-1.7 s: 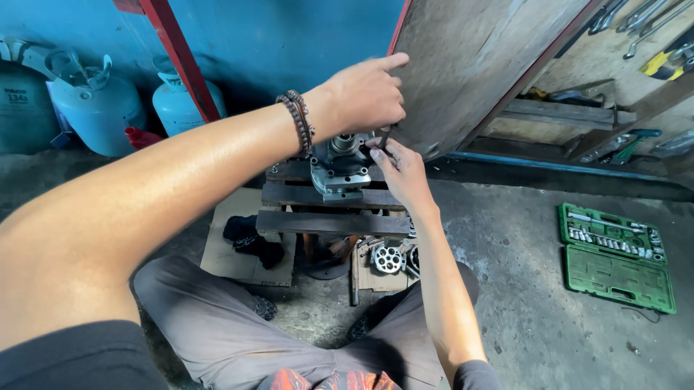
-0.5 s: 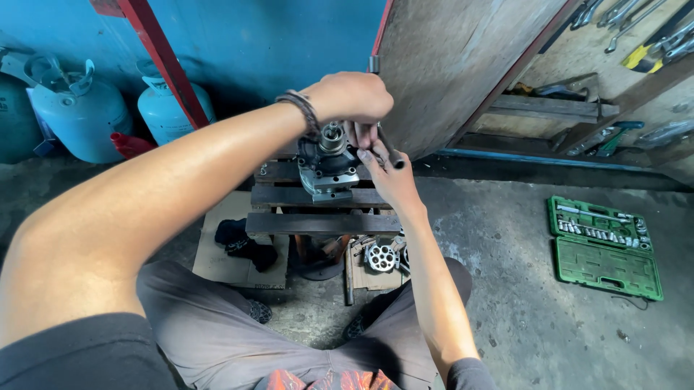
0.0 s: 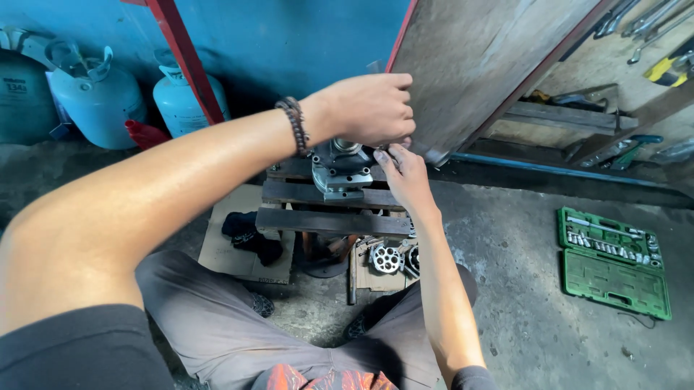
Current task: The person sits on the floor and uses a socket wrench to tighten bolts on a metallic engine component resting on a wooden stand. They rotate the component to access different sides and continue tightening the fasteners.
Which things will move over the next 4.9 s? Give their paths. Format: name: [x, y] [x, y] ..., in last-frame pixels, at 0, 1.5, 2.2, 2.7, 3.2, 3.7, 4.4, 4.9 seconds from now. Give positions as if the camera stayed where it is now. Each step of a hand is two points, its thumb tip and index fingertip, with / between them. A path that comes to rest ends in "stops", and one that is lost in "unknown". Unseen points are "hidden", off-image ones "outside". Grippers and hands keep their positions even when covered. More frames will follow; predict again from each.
Y-shaped socket wrench: [397, 130] [399, 127] [410, 122] [394, 103] [346, 83] [182, 154] [214, 238] [219, 236]
small metal nut: hidden hidden hidden [380, 155] [384, 145] [299, 210] [288, 157] [287, 154]
left hand: [406, 139]/[387, 125] [401, 118]/[403, 115] [412, 125]/[390, 119] [398, 104]/[376, 102] [347, 80]/[325, 85] [172, 151]/[196, 162] [206, 236]/[224, 240] [210, 235]/[228, 238]
right hand: [380, 154]/[386, 163] [382, 148]/[375, 137] [375, 162]/[381, 156] [382, 156]/[380, 147] [385, 145]/[381, 134] [299, 212]/[285, 204] [291, 157]/[287, 151] [289, 162]/[292, 142]

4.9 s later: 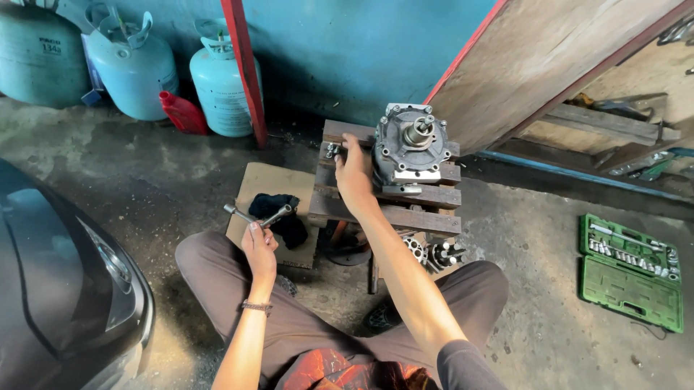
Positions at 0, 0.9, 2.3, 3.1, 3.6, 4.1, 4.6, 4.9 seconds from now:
Y-shaped socket wrench: [260, 224] [261, 229] [261, 255] [305, 216] [418, 151] [439, 154] stops
metal compressor housing: [410, 148] [408, 148] [407, 164] [418, 163] [420, 178] stops
left hand: [251, 222]/[268, 227] [252, 224]/[269, 232] [256, 254]/[270, 256] [296, 213]/[312, 217] [424, 152]/[408, 142] [435, 147]/[437, 147] [425, 152]/[430, 147] [418, 152]/[415, 151]
right hand: [338, 157]/[344, 136] [367, 164]/[434, 157] [425, 190]/[438, 160] [462, 182]/[442, 143] [440, 184]/[432, 166] [414, 175]/[418, 167] [406, 179]/[411, 174] [409, 182]/[412, 175]

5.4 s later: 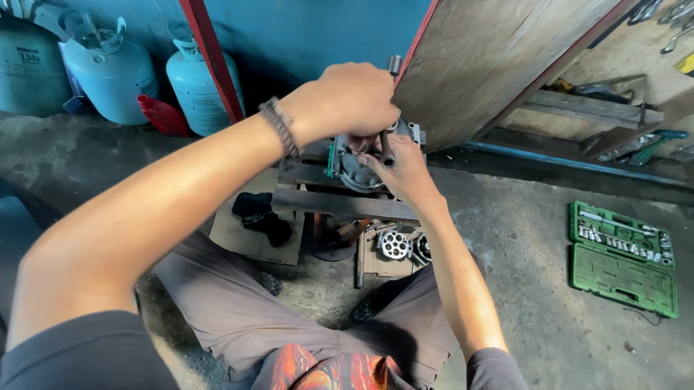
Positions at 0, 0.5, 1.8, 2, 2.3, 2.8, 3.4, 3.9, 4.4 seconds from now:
left hand: [377, 109]/[361, 130] [373, 115]/[367, 121] [380, 119]/[357, 124] [373, 114]/[365, 153] [380, 130]/[392, 110] [384, 116]/[362, 108] [377, 138]/[387, 117] [379, 111]/[356, 122] [379, 139]/[385, 119]

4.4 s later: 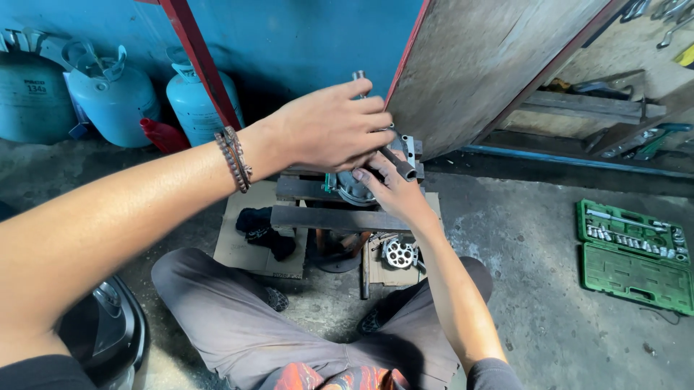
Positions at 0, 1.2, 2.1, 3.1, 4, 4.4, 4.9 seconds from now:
left hand: [372, 149]/[377, 130] [381, 145]/[373, 132] [363, 137]/[366, 130] [371, 156]/[369, 138] [365, 140]/[397, 127] [370, 141]/[360, 140] [369, 133]/[408, 120]
right hand: [357, 171]/[358, 168] [355, 168]/[357, 162] [356, 170]/[351, 164] [357, 168]/[361, 171] [360, 166]/[367, 174] [356, 167]/[355, 164] [356, 158]/[368, 179]

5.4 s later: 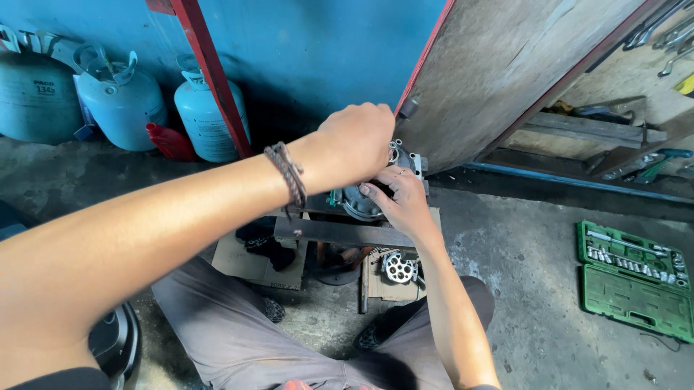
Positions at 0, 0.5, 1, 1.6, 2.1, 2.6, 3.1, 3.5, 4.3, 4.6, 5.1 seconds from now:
Y-shaped socket wrench: [384, 145] [386, 154] [385, 159] [387, 157] [384, 152] [394, 148] [392, 159] [392, 160] [380, 159] [380, 142] [413, 158]
left hand: [387, 152]/[373, 136] [380, 139]/[425, 122] [385, 147]/[366, 157] [379, 159]/[391, 147] [382, 163]/[364, 174] [366, 161]/[405, 138] [380, 145]/[361, 155] [379, 164]/[396, 143] [343, 104]/[347, 112] [352, 160]/[357, 131] [395, 200]/[429, 181]
right hand: [362, 183]/[365, 187] [366, 185]/[371, 174] [381, 195]/[373, 188] [366, 185]/[371, 177] [367, 178]/[372, 195] [366, 183]/[375, 178] [366, 187]/[366, 177] [369, 183]/[373, 179] [367, 188]/[358, 182] [368, 186]/[368, 175] [383, 193]/[381, 178]

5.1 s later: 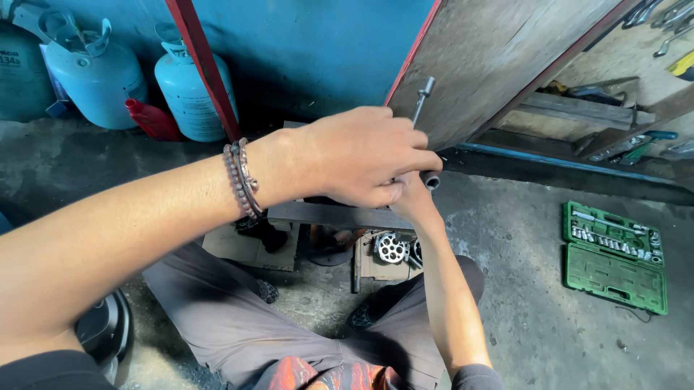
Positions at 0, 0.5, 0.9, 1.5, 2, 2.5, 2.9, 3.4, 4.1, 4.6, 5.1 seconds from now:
Y-shaped socket wrench: [412, 141] [395, 145] [391, 122] [391, 132] [384, 121] [398, 125] [387, 124] [388, 134] [381, 119] [391, 131] [383, 126]
left hand: [395, 184]/[431, 164] [384, 128]/[382, 130] [368, 139]/[381, 97] [368, 140]/[402, 140] [372, 120]/[361, 116] [375, 133]/[423, 115] [373, 123]/[361, 129] [384, 126]/[395, 110] [384, 126]/[354, 127] [369, 122]/[390, 99] [365, 120]/[355, 126]
right hand: [379, 178]/[377, 161] [363, 174]/[356, 169] [369, 162]/[376, 182] [365, 173]/[365, 170] [362, 170]/[355, 166] [367, 167]/[359, 165] [363, 170]/[362, 166] [368, 167]/[369, 162] [358, 164]/[359, 165] [366, 166]/[363, 158] [363, 174]/[367, 153]

